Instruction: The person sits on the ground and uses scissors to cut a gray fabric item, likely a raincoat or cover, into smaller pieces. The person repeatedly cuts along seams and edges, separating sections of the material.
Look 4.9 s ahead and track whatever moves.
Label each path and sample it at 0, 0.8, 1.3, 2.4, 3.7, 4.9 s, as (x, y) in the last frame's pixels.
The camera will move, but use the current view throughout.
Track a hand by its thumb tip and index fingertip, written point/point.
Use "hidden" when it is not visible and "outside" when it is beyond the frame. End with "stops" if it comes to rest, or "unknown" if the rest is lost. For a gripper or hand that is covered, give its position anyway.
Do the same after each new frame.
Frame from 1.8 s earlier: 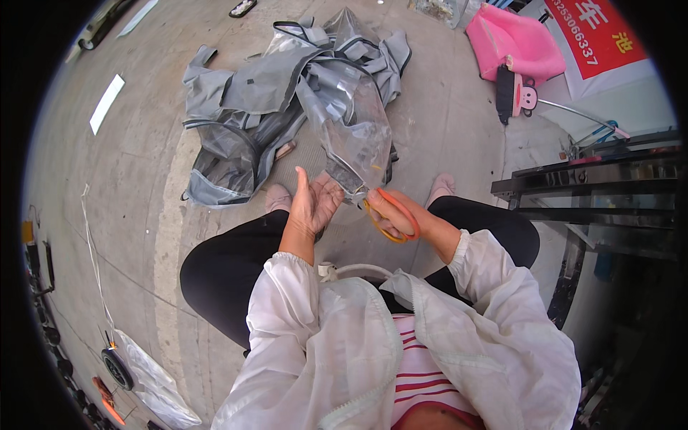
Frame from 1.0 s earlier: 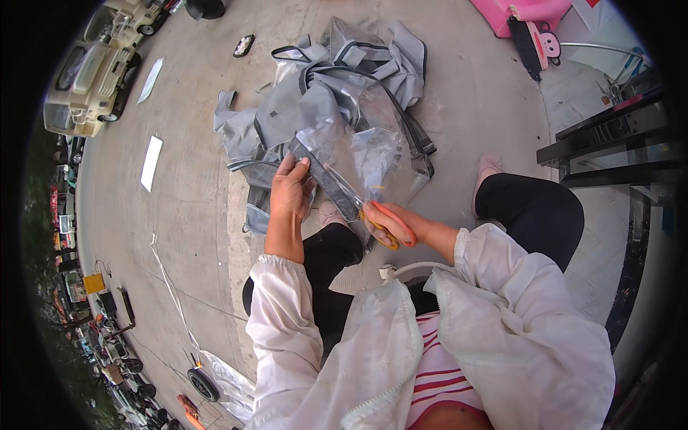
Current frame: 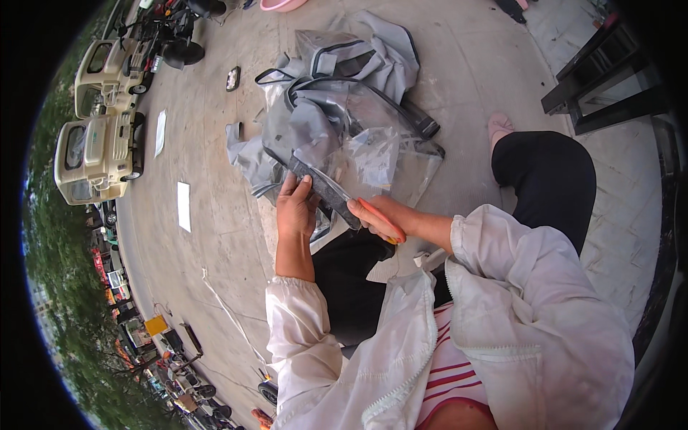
orange-handled scissors: (355, 201) (348, 197) (349, 193) (405, 185) (471, 141) (411, 190)
gray fabric cover with clear plastic panels: (333, 120) (335, 122) (335, 120) (335, 125) (342, 122) (346, 126)
left hand: (307, 178)/(304, 165) (309, 177)/(310, 168) (313, 179)/(318, 169) (323, 183)/(316, 166) (405, 184)/(394, 181) (407, 183)/(395, 170)
right hand: (351, 201)/(376, 225) (343, 200)/(366, 221) (342, 194)/(362, 218) (387, 196)/(401, 196) (455, 143)/(458, 149) (405, 186)/(407, 211)

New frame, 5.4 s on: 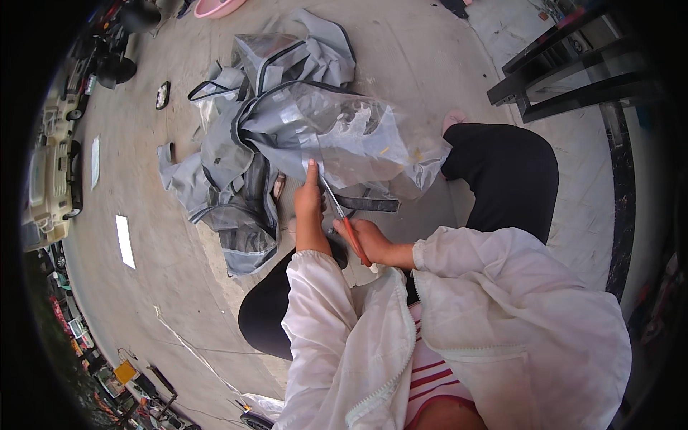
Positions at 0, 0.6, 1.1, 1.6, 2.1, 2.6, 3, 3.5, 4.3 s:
orange-handled scissors: (343, 216) (342, 223) (348, 216) (346, 215) (347, 191) (343, 192) (334, 210) (332, 221) (328, 221)
gray fabric cover with clear plastic panels: (285, 131) (284, 132) (284, 134) (283, 135) (280, 134) (281, 135) (285, 138) (295, 140) (298, 140)
left hand: (312, 163)/(320, 187) (300, 163)/(323, 185) (306, 169)/(324, 188) (301, 162)/(313, 185) (330, 178)/(314, 169) (321, 176)/(316, 175) (321, 195)/(316, 197) (325, 208)/(315, 208) (319, 212)/(308, 214)
right hand: (335, 221)/(351, 244) (335, 231)/(351, 244) (338, 220)/(348, 244) (337, 221)/(355, 232) (345, 187)/(361, 220) (341, 189)/(357, 222) (325, 209)/(336, 238) (330, 207)/(321, 242) (328, 207)/(317, 234)

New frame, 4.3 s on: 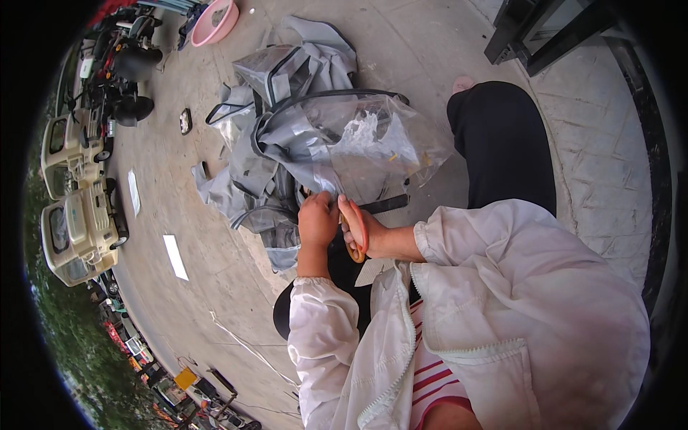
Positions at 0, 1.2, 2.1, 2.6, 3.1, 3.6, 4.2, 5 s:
orange-handled scissors: (346, 209) (349, 191) (351, 186) (346, 199) (345, 185) (344, 180) (344, 174) (343, 205)
left hand: (338, 201)/(329, 205) (338, 214)/(333, 214) (338, 221)/(335, 219) (328, 191)/(311, 188) (331, 180)/(326, 186) (337, 182)/(330, 189) (341, 187)/(334, 194) (310, 167)/(292, 160)
right hand: (342, 196)/(339, 222) (347, 177)/(341, 213) (346, 168)/(351, 201) (338, 202)/(365, 227) (338, 187)/(357, 218) (338, 178)/(350, 208) (336, 172)/(351, 199) (333, 212)/(361, 214)

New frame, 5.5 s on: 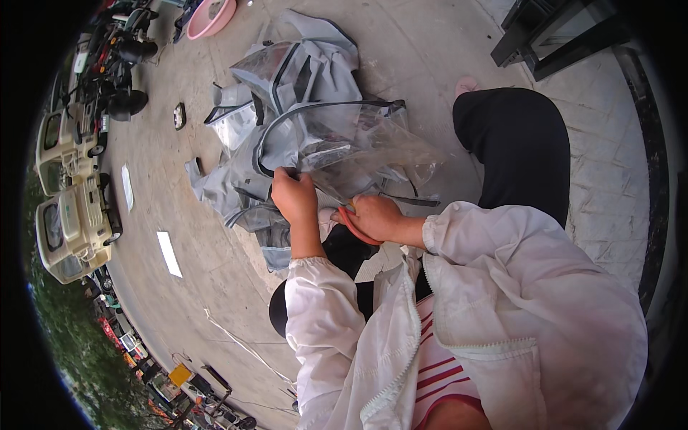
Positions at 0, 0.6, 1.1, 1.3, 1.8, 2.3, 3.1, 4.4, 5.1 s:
orange-handled scissors: (342, 206) (346, 201) (341, 197) (341, 190) (342, 184) (340, 178) (342, 173) (335, 201) (341, 199)
left hand: (300, 176)/(291, 173) (295, 163)/(292, 157) (294, 163)/(291, 156) (305, 162)/(300, 157) (314, 165)/(309, 160) (319, 168)/(314, 162) (322, 176)/(320, 170) (294, 160)/(283, 151) (276, 147)/(282, 146)
right hand: (335, 218)/(362, 214) (337, 208)/(349, 218) (330, 206)/(346, 207) (332, 200)/(352, 200) (331, 187)/(343, 202) (333, 176)/(344, 203) (333, 170)/(347, 200) (326, 212)/(353, 213) (332, 207)/(351, 218)

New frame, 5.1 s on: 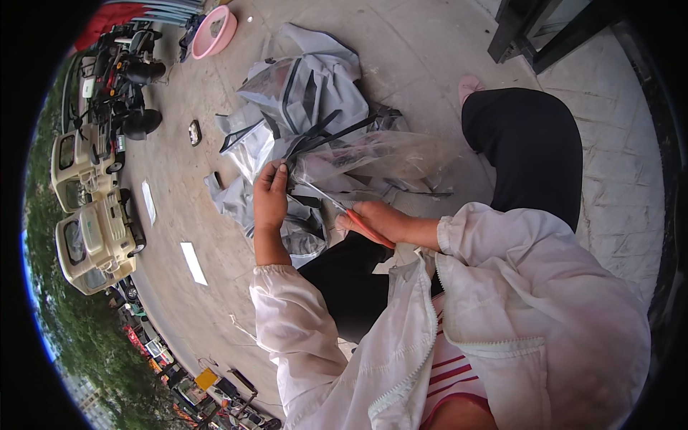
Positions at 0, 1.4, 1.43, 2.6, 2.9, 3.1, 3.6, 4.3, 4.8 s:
orange-handled scissors: (347, 212) (349, 221) (348, 222) (242, 63) (424, 137) (419, 193) (393, 201) (387, 195) (386, 204)
gray fabric cover with clear plastic panels: (310, 142) (305, 147) (304, 147) (243, 184) (280, 162) (290, 165) (298, 150) stops
left hand: (283, 166)/(289, 164) (293, 176)/(297, 181) (289, 176)/(294, 180) (281, 220)/(290, 209) (337, 166)/(342, 168) (339, 157)/(338, 147) (324, 162)/(326, 158) (326, 163)/(335, 161) (332, 164)/(340, 161)
right hand: (338, 221)/(359, 228) (346, 237)/(365, 222) (347, 237)/(365, 224) (230, 80)/(245, 78) (413, 136)/(436, 160) (413, 199)/(429, 207) (387, 210)/(405, 219) (382, 216)/(402, 186) (380, 211)/(399, 225)

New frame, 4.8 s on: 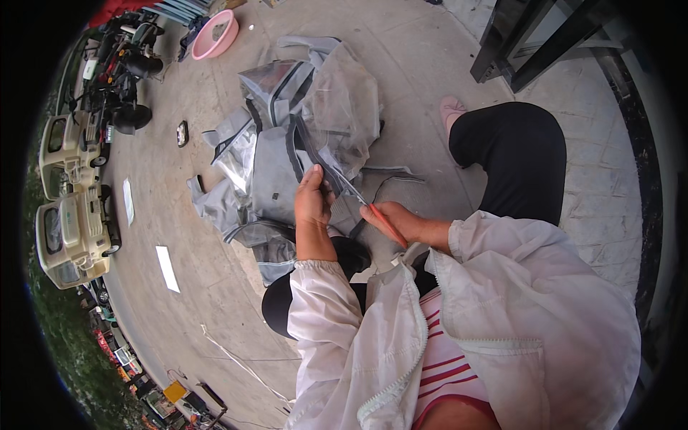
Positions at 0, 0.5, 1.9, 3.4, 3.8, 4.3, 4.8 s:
orange-handled scissors: (368, 205) (369, 203) (365, 189) (369, 204) (369, 201) (367, 192) (366, 188)
left hand: (318, 165)/(325, 164) (328, 169)/(334, 169) (351, 190)/(354, 198) (335, 170)/(334, 154) (342, 172)/(339, 154) (345, 176)/(335, 152) (349, 177)/(336, 151)
right hand: (362, 210)/(378, 227) (362, 205)/(380, 228) (362, 185)/(374, 215) (365, 203)/(384, 228) (368, 199)/(379, 228) (366, 189)/(378, 220) (370, 174)/(368, 207)

